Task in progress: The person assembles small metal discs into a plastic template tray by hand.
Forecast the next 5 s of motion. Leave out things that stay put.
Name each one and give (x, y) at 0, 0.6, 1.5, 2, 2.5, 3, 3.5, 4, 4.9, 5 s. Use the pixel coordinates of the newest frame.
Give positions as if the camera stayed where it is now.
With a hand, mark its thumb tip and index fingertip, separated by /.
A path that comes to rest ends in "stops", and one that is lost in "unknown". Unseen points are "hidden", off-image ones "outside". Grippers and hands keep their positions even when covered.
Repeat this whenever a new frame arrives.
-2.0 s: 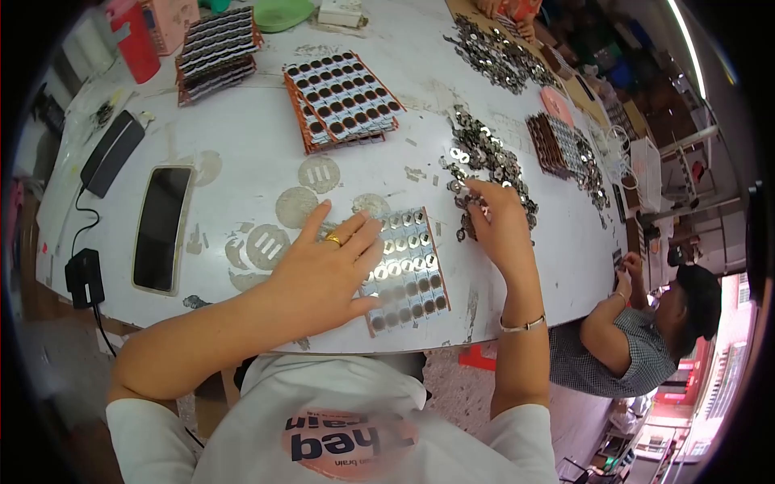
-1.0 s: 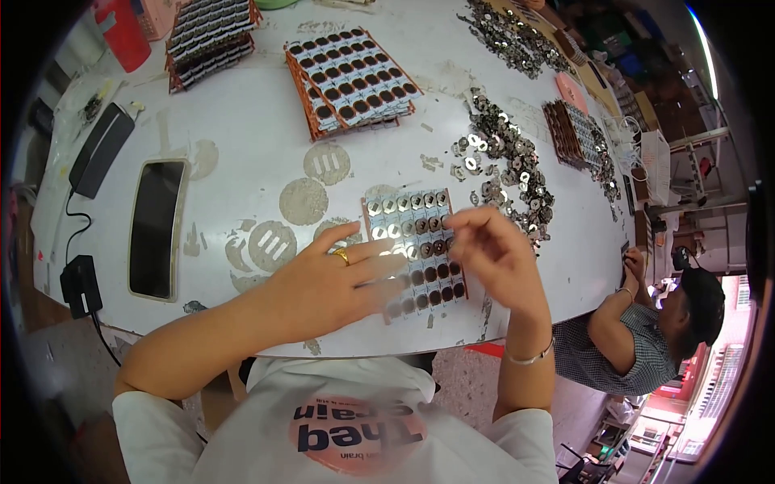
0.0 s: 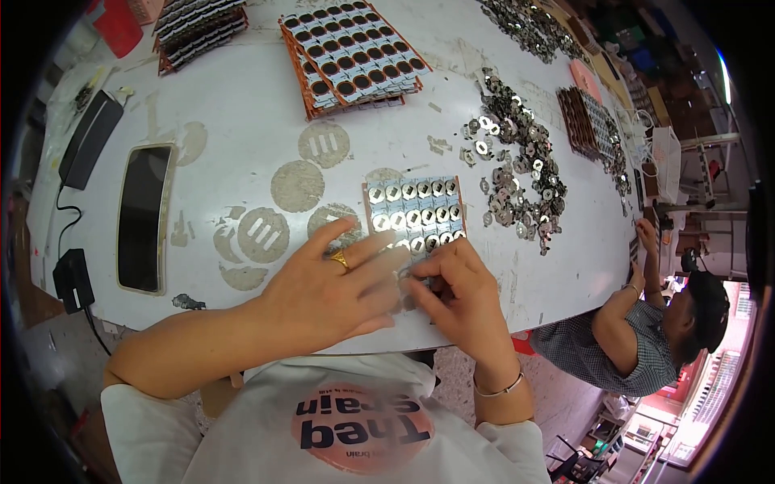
small metal disc: hidden (493, 210) (407, 276) (410, 278) hidden hidden hidden hidden hidden hidden
small metal disc: hidden hidden hidden hidden (495, 199) (500, 211) (411, 258) (397, 286) hidden hidden
left hand: (383, 323)/(373, 293) (383, 330)/(399, 284) (382, 332)/(394, 285) (377, 328)/(393, 285) (377, 326)/(400, 288) (380, 331)/(399, 287) (386, 283)/(388, 262) (370, 267)/(370, 262) (374, 312)/(376, 313) (374, 313)/(376, 313)
right hand: (405, 292)/(418, 269) (501, 231)/(499, 212) (419, 282)/(419, 271) (421, 283)/(422, 271) (498, 218)/(497, 193) (503, 214)/(501, 192) (417, 263)/(425, 249) (396, 291)/(403, 279) (445, 281)/(439, 259) (445, 282)/(438, 262)

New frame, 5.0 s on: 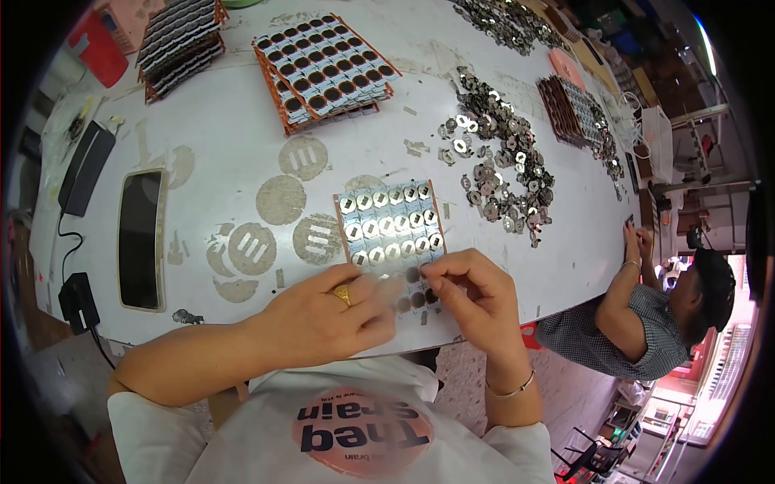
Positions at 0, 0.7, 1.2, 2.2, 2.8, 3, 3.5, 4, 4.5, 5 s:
light blue plastic template tray with orange edges: (392, 249) (392, 249) (392, 249) (392, 249) (392, 249) (392, 249) (384, 242) stops
small metal disc: (424, 272) (407, 277) (409, 283) hidden hidden hidden hidden hidden hidden hidden
small metal disc: hidden hidden hidden hidden hidden hidden (483, 216) (464, 254) (436, 258) (420, 262)
left hand: (367, 317)/(368, 317) (366, 320)/(369, 319) (369, 318)/(375, 313) (386, 324)/(407, 285) (382, 334)/(408, 277) (381, 331)/(411, 277) (380, 315)/(411, 275) (377, 310)/(404, 277) stops
right hand: (434, 282)/(426, 262) (416, 283)/(414, 274) (412, 288)/(421, 275) (436, 281)/(433, 273) (421, 284)/(428, 270) (437, 275)/(438, 262) (491, 224)/(490, 213) (487, 253)/(485, 225) (443, 267)/(439, 257) (433, 264)/(428, 258)

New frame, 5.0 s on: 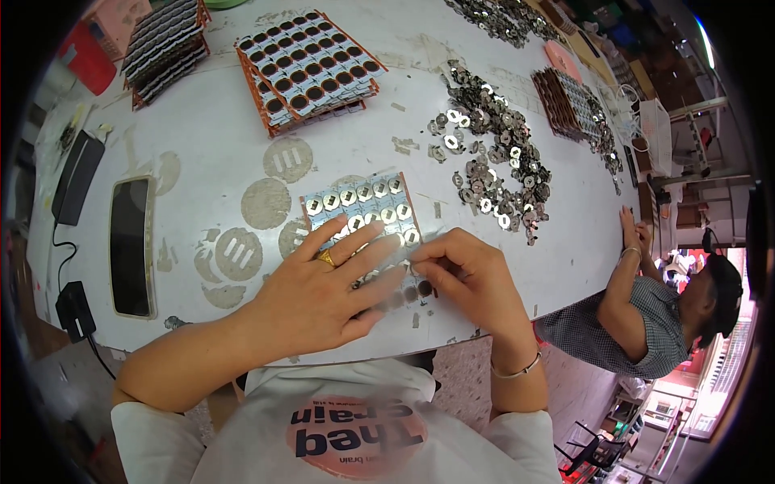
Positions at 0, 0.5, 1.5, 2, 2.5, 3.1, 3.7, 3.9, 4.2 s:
small metal disc: hidden hidden (435, 247) (352, 307) (351, 306) hidden hidden hidden (354, 313)
small metal disc: hidden hidden hidden hidden hidden (451, 182) (443, 197) (418, 223) (380, 251)
left hand: (371, 312)/(395, 276) (371, 315)/(397, 276) (346, 303)/(363, 250) (342, 280)/(364, 251) (343, 282)/(363, 252) (359, 302)/(369, 249) (367, 306)/(377, 255) (371, 287)/(379, 244) (361, 262)/(368, 253)
right hand: (426, 264)/(420, 258) (424, 268)/(426, 256) (454, 267)/(438, 247) (377, 317)/(356, 310) (364, 320)/(365, 303) (451, 206)/(441, 180) (449, 198)/(441, 183) (425, 225)/(415, 202) (382, 261)/(369, 233)

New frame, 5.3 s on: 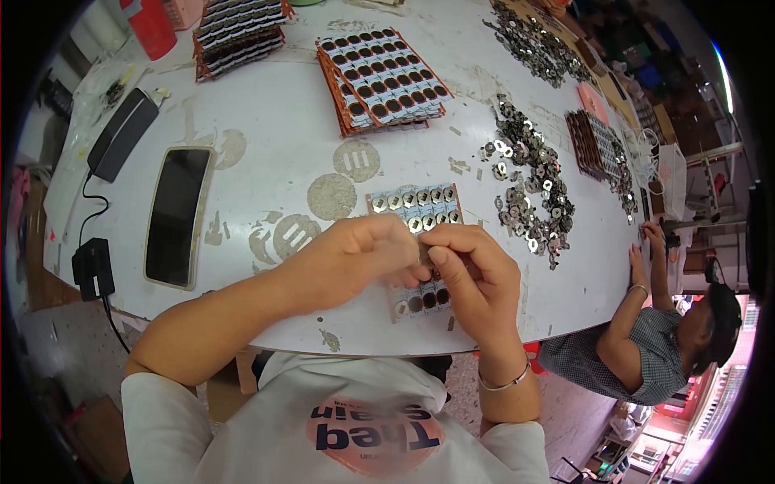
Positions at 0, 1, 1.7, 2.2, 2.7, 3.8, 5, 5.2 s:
small metal disc: (424, 248) (416, 298) (415, 303) hidden hidden hidden hidden hidden
small metal disc: hidden hidden hidden (423, 316) (439, 296) (421, 299) hidden hidden
small metal disc: hidden hidden hidden hidden hidden hidden (500, 202) (455, 272)
left hand: (412, 254)/(414, 263) (376, 350)/(377, 349) (390, 341)/(385, 345) (400, 335)/(408, 319) (389, 332)/(410, 311) (388, 329)/(401, 314) (388, 332)/(414, 305) (388, 327)/(414, 301)
right hand: (429, 261)/(427, 241) (432, 299)/(423, 292) (423, 310)/(426, 297) (433, 320)/(428, 304) (454, 301)/(443, 293) (435, 308)/(421, 284) (503, 219)/(498, 203) (470, 271)/(463, 260)

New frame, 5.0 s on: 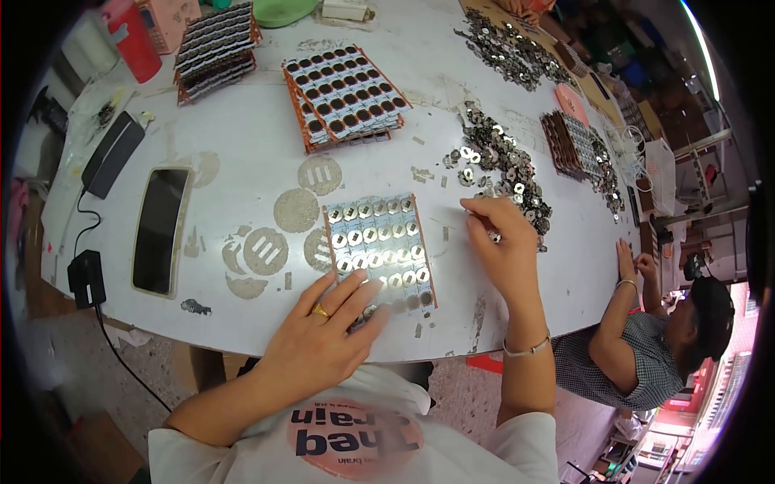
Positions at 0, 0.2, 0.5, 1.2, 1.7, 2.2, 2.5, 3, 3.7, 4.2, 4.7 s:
light blue plastic template tray with orange edges: (379, 258) (369, 262) (369, 262) (369, 262) (369, 262) (363, 257) stops
small metal disc: (465, 206) (420, 278) (401, 292) (385, 289) (386, 299) hidden hidden hidden hidden hidden hidden
small metal disc: hidden hidden hidden hidden hidden (472, 215) (475, 221) (475, 227) (400, 310) (405, 306) (409, 301)
left hand: (358, 340)/(381, 312) (358, 334)/(381, 308) (358, 326)/(380, 304) (358, 316)/(379, 300) (355, 323)/(372, 298) (373, 338)/(378, 312) (370, 338)/(377, 314) (369, 337)/(379, 313) (375, 325)/(383, 306) (383, 321)/(379, 303) (373, 327)/(383, 309)
right hand: (470, 223)/(463, 207) (435, 276)/(427, 265) (406, 298)/(404, 291) (392, 293)/(393, 284) (389, 313)/(395, 294) (478, 232)/(475, 211) (480, 233)/(481, 214) (478, 235)/(472, 225) (406, 313)/(397, 295) (403, 314)/(383, 282) (418, 302)/(411, 285)

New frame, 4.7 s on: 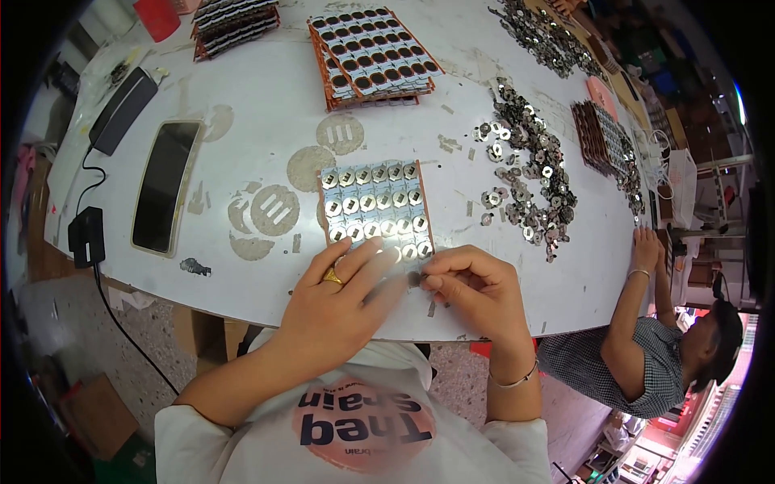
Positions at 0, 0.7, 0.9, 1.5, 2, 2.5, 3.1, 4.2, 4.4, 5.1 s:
light blue plastic template tray with orange edges: (377, 227) (377, 227) (377, 227) (377, 227) (377, 227) (377, 227) (377, 227) (379, 226) (377, 225) outside
small metal disc: (424, 278) (409, 283) (407, 281) hidden hidden hidden hidden (412, 273) (412, 273) hidden
small metal disc: hidden hidden hidden (475, 213) (468, 237) (444, 269) (421, 278) (429, 270) hidden hidden
left hand: (382, 303)/(395, 284) (378, 305)/(388, 287) (379, 305)/(389, 287) (375, 304)/(405, 280) (373, 302)/(405, 284) (373, 303)/(405, 284) (376, 306)/(400, 284) (374, 336)/(379, 298) (360, 333)/(363, 298) (127, 57)/(117, 32)
right hand: (433, 280)/(427, 261) (415, 295)/(418, 277) (420, 294)/(417, 276) (484, 232)/(482, 210) (496, 249)/(490, 230) (454, 274)/(446, 258) (432, 284)/(430, 272) (424, 301)/(435, 264) (421, 307)/(420, 276) (384, 116)/(373, 71)

